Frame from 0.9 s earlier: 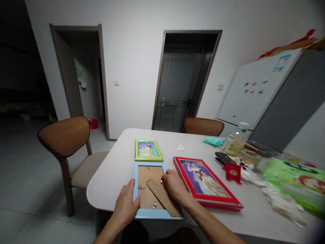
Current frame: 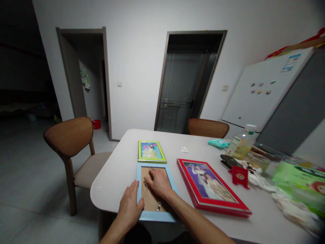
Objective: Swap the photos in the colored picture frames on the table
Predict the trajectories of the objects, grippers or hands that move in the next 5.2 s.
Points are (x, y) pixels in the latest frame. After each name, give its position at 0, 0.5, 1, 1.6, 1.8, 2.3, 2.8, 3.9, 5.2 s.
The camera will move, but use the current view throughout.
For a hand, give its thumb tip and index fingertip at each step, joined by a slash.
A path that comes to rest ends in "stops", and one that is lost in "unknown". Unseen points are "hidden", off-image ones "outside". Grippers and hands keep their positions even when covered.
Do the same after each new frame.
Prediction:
light blue picture frame: (157, 191) (157, 192) (158, 191) (157, 192) (157, 191) (160, 193) (164, 190) (164, 194) (164, 197)
brown backing board with stand: (156, 190) (156, 190) (156, 190) (156, 190) (158, 188) (122, 185) (126, 188) (122, 187) (122, 187)
pink couple photo with beige paper insert: hidden hidden hidden hidden hidden (158, 191) (162, 189) (141, 191) (152, 170)
left hand: (139, 200)/(138, 182) (140, 200)/(139, 183) (140, 199)/(139, 183) (141, 198)/(139, 183) (145, 195)/(141, 183) (114, 181)/(115, 184) (120, 183)/(118, 172) (125, 191)/(124, 183) (143, 176)/(143, 172)
right hand: (147, 178)/(150, 175) (153, 182)/(148, 175) (162, 210)/(157, 209) (161, 195)/(156, 185) (162, 191)/(157, 181) (169, 182)/(168, 173) (176, 179)/(175, 167) (175, 186)/(172, 178) (164, 175)/(160, 171)

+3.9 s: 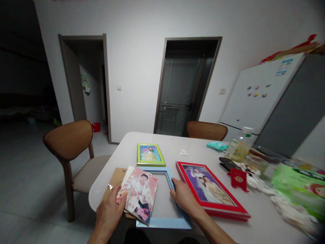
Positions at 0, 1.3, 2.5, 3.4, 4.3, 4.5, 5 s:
pink couple photo with beige paper insert: (140, 194) (150, 172) (161, 192) (160, 194) (161, 196) stops
left hand: (123, 194)/(123, 186) (141, 179)/(141, 175) (151, 211)/(148, 191) (155, 218)/(153, 202) (161, 238)/(157, 207) (161, 237)/(157, 208) (161, 238)/(157, 210)
right hand: (173, 189)/(171, 180) (161, 177)/(158, 174) (171, 183)/(163, 178) (169, 185)/(168, 184) (165, 179)/(163, 171) (165, 182)/(163, 174) (174, 199)/(173, 202)

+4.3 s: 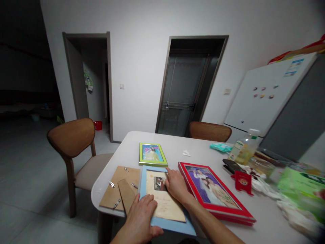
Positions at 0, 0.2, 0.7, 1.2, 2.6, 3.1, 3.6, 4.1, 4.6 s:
light blue picture frame: (165, 199) (165, 199) (163, 198) (161, 195) (158, 194) (158, 194) (158, 194) (157, 189) (156, 190)
brown backing board with stand: (122, 188) (122, 188) (122, 188) (122, 188) (148, 181) (164, 193) (159, 190) (159, 186) (156, 188)
pink couple photo with beige paper insert: (162, 195) (161, 194) (162, 196) (160, 192) hidden (146, 183) (145, 181) (144, 180) hidden
left hand: (162, 236)/(159, 206) (162, 236)/(159, 207) (163, 236)/(159, 208) (162, 230)/(159, 212) (142, 206)/(142, 189) (164, 223)/(160, 205) (159, 217)/(158, 201) (159, 227)/(158, 209) (156, 225)/(157, 208)
right hand: (167, 178)/(165, 170) (167, 181)/(164, 173) (176, 198)/(175, 201) (181, 213)/(177, 208) (158, 195)/(150, 184) (174, 208)/(166, 196) (168, 204)/(163, 197) (166, 195)/(162, 190) (163, 201)/(162, 197)

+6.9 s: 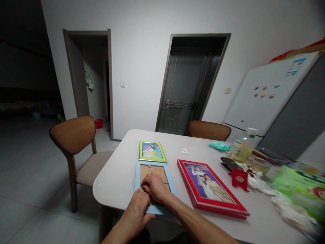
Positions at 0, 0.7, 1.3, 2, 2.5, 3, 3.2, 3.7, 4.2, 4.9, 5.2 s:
light blue picture frame: (154, 186) (153, 188) (154, 187) (156, 189) (156, 189) (162, 171) (169, 169) (211, 176) (205, 177) stops
brown backing board with stand: (154, 185) (154, 185) (154, 185) (154, 185) (154, 185) (159, 169) hidden hidden hidden hidden hidden
pink couple photo with beige paper insert: hidden hidden hidden hidden hidden hidden (173, 167) (211, 175) (204, 177) stops
lime green picture frame: (152, 151) (152, 151) (152, 151) (152, 151) (152, 151) (152, 151) (152, 151) (152, 151) (152, 151) (153, 180) (156, 185)
blue photo of a woman in a gown with beige paper insert: (152, 150) (152, 150) (152, 150) (152, 150) (152, 150) (152, 150) (152, 150) (152, 150) (152, 150) (153, 179) (156, 183)
left hand: (152, 217)/(153, 207) (152, 220)/(154, 202) (151, 221)/(153, 202) (150, 220)/(153, 204) (153, 222)/(155, 205) (164, 195)/(164, 191) (175, 180)/(166, 171) (200, 195)/(198, 180) (171, 171)/(167, 162) (157, 224)/(158, 196) (157, 211)/(162, 203)
right hand: (145, 185)/(141, 187) (150, 167)/(150, 169) (151, 165)/(153, 165) (167, 183)/(165, 185) (168, 186)/(165, 189) (174, 178)/(171, 174) (173, 179)/(166, 173) (224, 174)/(220, 168) (210, 170)/(206, 164) (170, 182)/(169, 172) (175, 177)/(174, 168)

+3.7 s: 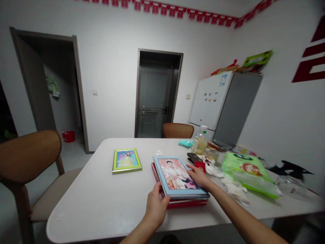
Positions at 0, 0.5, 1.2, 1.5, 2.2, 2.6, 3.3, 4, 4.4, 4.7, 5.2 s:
lime green picture frame: (126, 160) (126, 160) (127, 193) (129, 197) (126, 187) (128, 193) (128, 195) stops
brown backing board with stand: hidden hidden hidden hidden (126, 186) (127, 191) (128, 194) stops
blue photo of a woman in a gown with beige paper insert: (126, 159) (126, 159) (127, 192) (129, 195) hidden hidden hidden hidden hidden hidden hidden
left hand: (167, 197)/(166, 182) (143, 178)/(140, 169) (129, 243)/(129, 210) (128, 228)/(133, 216) (111, 210)/(105, 196) (109, 226)/(109, 206) (116, 229)/(119, 217) (115, 229)/(119, 204) (115, 231)/(119, 208) stops
right hand: (187, 170)/(185, 165) (176, 168)/(174, 164) (142, 190)/(142, 180) (145, 184)/(145, 175) (126, 226)/(122, 205) (127, 227)/(121, 213) (126, 210)/(122, 212) (116, 191)/(117, 192) (124, 182)/(125, 181) (124, 183)/(123, 178) (140, 188)/(137, 189)

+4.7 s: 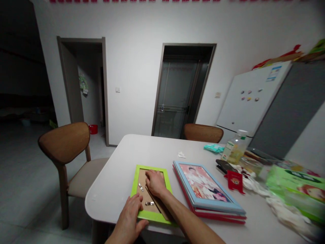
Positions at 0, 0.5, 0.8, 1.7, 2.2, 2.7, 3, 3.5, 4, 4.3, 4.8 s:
brown backing board with stand: (152, 191) (152, 191) (152, 191) (153, 188) (124, 180) (115, 190) (111, 189) stops
blue photo of a woman in a gown with beige paper insert: hidden hidden hidden hidden (154, 188) (155, 191) (156, 189) (146, 172) (131, 190) (133, 191) (134, 190)
left hand: (142, 221)/(145, 199) (142, 221)/(145, 201) (141, 220)/(145, 201) (143, 217)/(143, 196) (111, 185)/(112, 179) (103, 191)/(104, 183) (130, 197)/(130, 185) (140, 187)/(143, 173) (115, 200)/(116, 192) (117, 202)/(117, 194) (130, 214)/(135, 196)
right hand: (148, 178)/(146, 173) (165, 187)/(160, 187) (165, 183)/(161, 185) (162, 199)/(157, 187) (148, 190)/(145, 182) (171, 191)/(169, 178) (172, 186)/(171, 172) (167, 183)/(169, 168) (174, 194)/(169, 183) (174, 195)/(169, 185) (149, 191)/(147, 178)

